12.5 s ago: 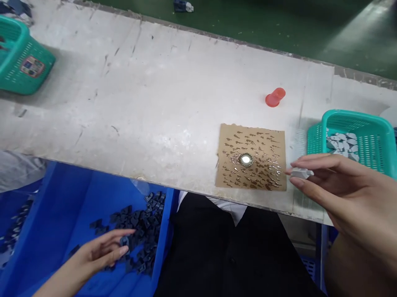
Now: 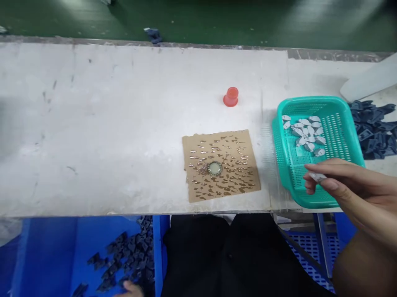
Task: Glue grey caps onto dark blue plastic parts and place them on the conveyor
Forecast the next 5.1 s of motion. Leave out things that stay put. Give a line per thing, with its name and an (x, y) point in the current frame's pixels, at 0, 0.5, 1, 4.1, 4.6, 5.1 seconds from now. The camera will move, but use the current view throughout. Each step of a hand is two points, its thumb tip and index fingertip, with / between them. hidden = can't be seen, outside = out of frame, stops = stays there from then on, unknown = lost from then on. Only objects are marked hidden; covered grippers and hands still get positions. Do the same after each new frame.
dark blue plastic part: hidden hidden (161, 217) (145, 15) stops
grey plastic cap: (317, 177) (284, 167) (259, 159) (156, 16) stops
grey plastic cap: hidden hidden hidden hidden (300, 150) (305, 166)

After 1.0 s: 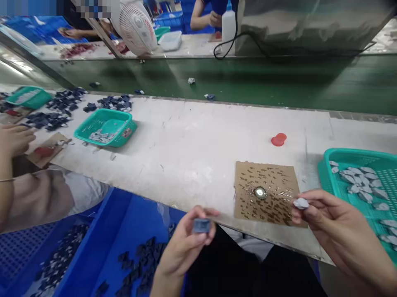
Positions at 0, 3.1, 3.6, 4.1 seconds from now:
dark blue plastic part: (201, 225) (223, 87) stops
grey plastic cap: (301, 203) (229, 88) stops
grey plastic cap: hidden hidden (358, 199) (365, 209)
right hand: (299, 206)/(296, 201) (368, 190)/(352, 190) (362, 196)/(358, 195) (346, 205)/(343, 196)

